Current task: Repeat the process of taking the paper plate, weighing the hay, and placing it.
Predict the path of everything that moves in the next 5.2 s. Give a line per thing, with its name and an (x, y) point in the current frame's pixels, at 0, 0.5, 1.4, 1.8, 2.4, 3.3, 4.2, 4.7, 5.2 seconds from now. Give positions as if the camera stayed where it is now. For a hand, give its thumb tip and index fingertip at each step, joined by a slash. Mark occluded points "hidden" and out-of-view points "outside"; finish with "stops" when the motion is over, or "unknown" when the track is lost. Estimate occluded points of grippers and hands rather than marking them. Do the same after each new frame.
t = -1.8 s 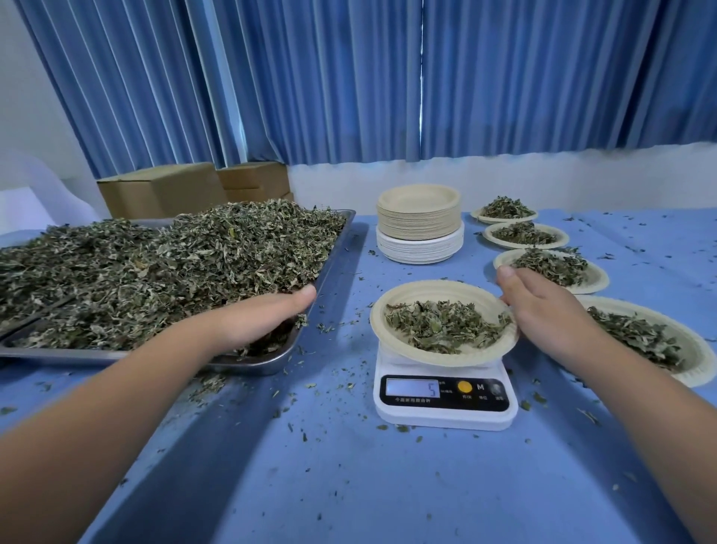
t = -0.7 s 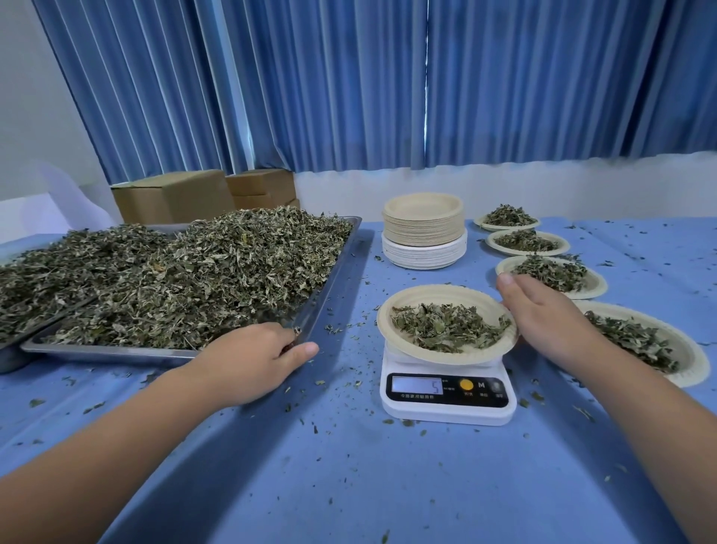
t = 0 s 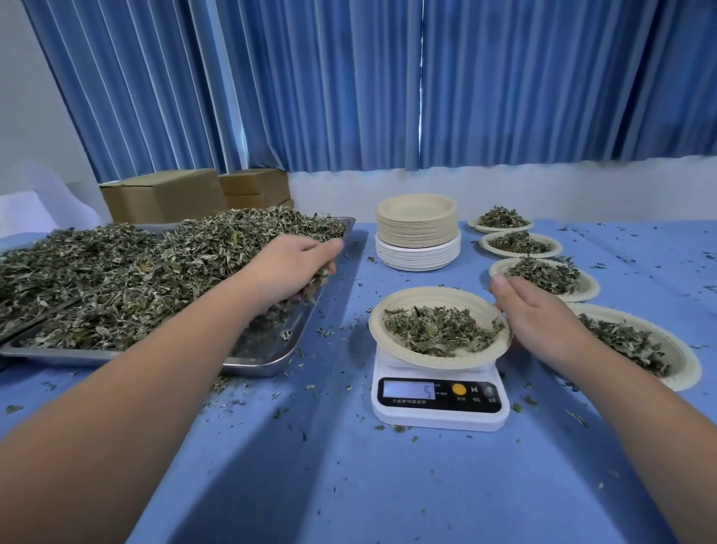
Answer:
handful of dried leaves: (310, 283) (439, 318) (432, 309) (432, 309) (432, 309) hidden hidden hidden hidden
left hand: (341, 236)/(335, 274) (486, 259)/(465, 282) (342, 292)/(350, 288) (370, 302)/(373, 290) (421, 282)/(438, 273) (409, 267)/(420, 265) (367, 280)/(373, 292) (375, 287)/(385, 290) (461, 290)/(454, 274)

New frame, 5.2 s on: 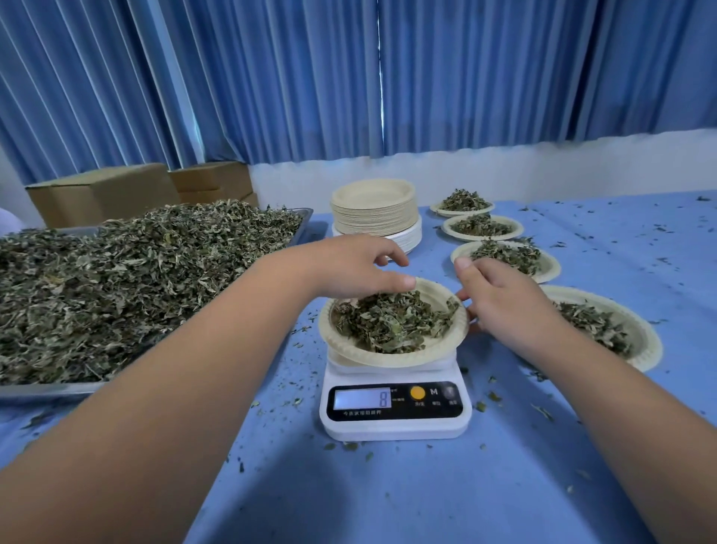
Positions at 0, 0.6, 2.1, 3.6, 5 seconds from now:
beige paper plate with dried leaves: (393, 323) (393, 323) (393, 323) (393, 323) (356, 200)
pinch of dried leaves: hidden (384, 306) (385, 275) (199, 323) hidden
left hand: (417, 282)/(411, 264) (418, 291)/(414, 280) (384, 257)/(401, 256) (287, 271)/(302, 268) (304, 196)/(316, 190)
right hand: (454, 254)/(456, 288) (456, 254)/(453, 283) (456, 253)/(459, 288) (455, 263)/(462, 299) (405, 187)/(388, 193)

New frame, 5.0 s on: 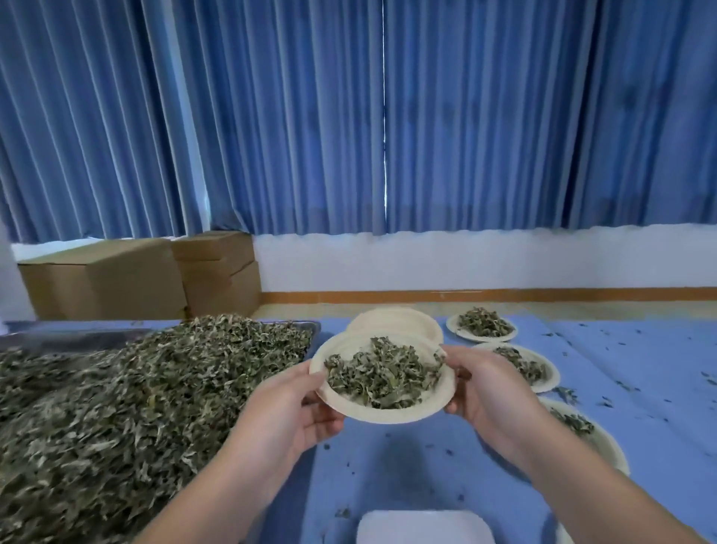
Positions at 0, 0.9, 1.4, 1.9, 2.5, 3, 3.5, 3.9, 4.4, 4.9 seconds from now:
beige paper plate with dried leaves: (383, 376) (409, 264) (416, 317) (418, 323) (418, 323) (418, 323) (418, 323) hidden hidden hidden
beige paper plate: (394, 323) (394, 323) (394, 323) (394, 323) (394, 323) (394, 323) (394, 323) (394, 323) (384, 331) (400, 378)
beige paper plate: hidden hidden hidden hidden hidden hidden hidden hidden (380, 337) (397, 388)
left hand: (324, 377)/(339, 368) (373, 258)/(372, 261) (360, 268)/(367, 266) (351, 274)/(358, 270) (336, 285)/(344, 280) (319, 355)/(325, 349) (320, 489)/(336, 480) (329, 494)/(345, 491) (337, 496)/(351, 492) (332, 493)/(347, 484)
right hand: (440, 361)/(419, 363) (440, 270)/(437, 266) (435, 328)/(433, 321) (438, 320)/(440, 331) (434, 271)/(428, 273) (414, 297)/(402, 296) (456, 420)/(450, 423) (402, 390)/(399, 361) (394, 344)/(392, 362) (445, 398)/(435, 414)

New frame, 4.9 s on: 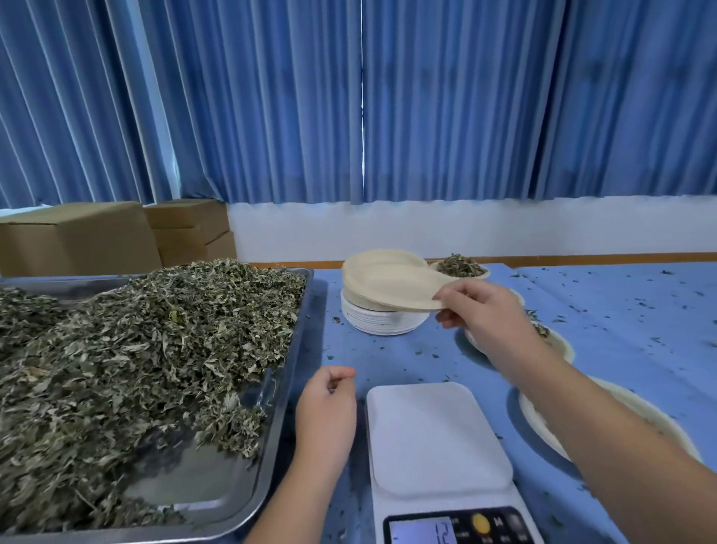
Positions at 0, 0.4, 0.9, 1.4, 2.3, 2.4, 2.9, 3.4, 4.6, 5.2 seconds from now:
beige paper plate: (401, 286) (439, 393) (436, 420) (431, 420) (431, 420) (431, 420) (431, 420) (432, 419) (458, 387) (460, 381)
beige paper plate: (401, 288) (440, 397) (437, 423) (431, 423) (431, 423) (431, 423) (431, 423) (433, 423) (459, 392) (462, 388)
left hand: (345, 381)/(358, 372) (339, 355)/(368, 371) (371, 392)/(376, 392) (330, 374)/(347, 393) (341, 366)/(353, 386) (337, 368)/(350, 388) (346, 372)/(349, 409) (367, 388)/(358, 419) (408, 389)/(424, 392) (417, 401)/(434, 394)
right hand: (441, 296)/(434, 305) (500, 391)/(490, 391) (486, 396)/(479, 370) (496, 362)/(496, 387) (500, 360)/(501, 386) (505, 361)/(511, 389) (539, 523)/outside (532, 514)/outside (496, 396)/(498, 418) (501, 388)/(499, 409)

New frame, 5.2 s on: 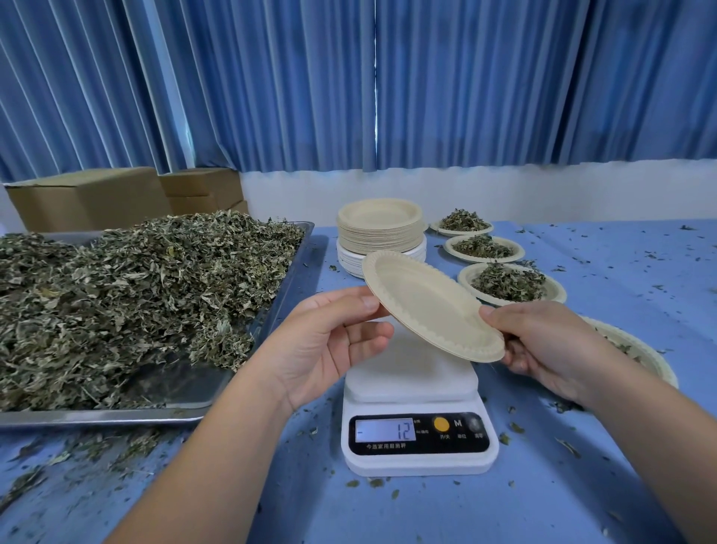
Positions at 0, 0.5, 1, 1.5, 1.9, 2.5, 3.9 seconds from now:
beige paper plate: (434, 305) (433, 305) (428, 306) (424, 302) (423, 299) (455, 271) (425, 308)
beige paper plate: (432, 307) (432, 307) (427, 309) (416, 314) (409, 312) (337, 256) (380, 212)
left hand: (379, 306)/(395, 301) (379, 309)/(395, 299) (367, 315)/(382, 312) (377, 309)/(382, 300) (381, 311)/(378, 305) (319, 273)/(314, 272) (345, 284)/(361, 297)
right hand: (476, 314)/(472, 332) (476, 309)/(470, 328) (479, 303)/(475, 324) (467, 318)/(466, 337) (466, 315)/(463, 333) (502, 286)/(514, 301) (477, 298)/(479, 309)

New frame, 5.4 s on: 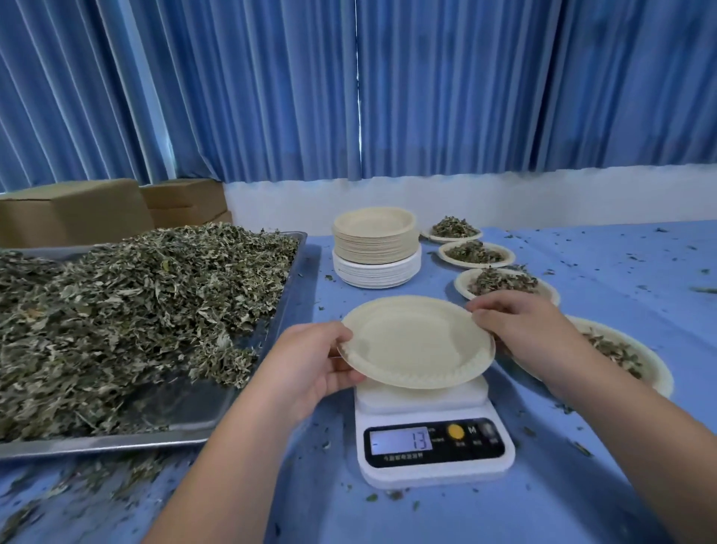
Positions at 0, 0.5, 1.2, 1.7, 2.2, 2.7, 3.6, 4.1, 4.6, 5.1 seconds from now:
beige paper plate: (416, 341) (422, 358) stops
handful of dried leaves: hidden hidden hidden hidden (219, 354) (211, 388) (224, 386) (300, 293) (431, 352) (414, 355)
left hand: (352, 337)/(360, 338) (328, 310)/(334, 355) (325, 312)/(328, 346) (239, 280)/(236, 285) (257, 298)/(233, 309) (264, 318)/(254, 324) (265, 381)/(226, 420) (328, 248)/(307, 299) (470, 375)/(456, 327) (329, 332)/(337, 319)
right hand: (475, 310)/(464, 309) (481, 307)/(477, 329) (485, 303)/(483, 330) (478, 306)/(480, 334) (479, 295)/(479, 324) (482, 296)/(482, 323) (488, 298)/(485, 322) (488, 296)/(487, 321) (489, 292)/(492, 319) (498, 271)/(489, 293)

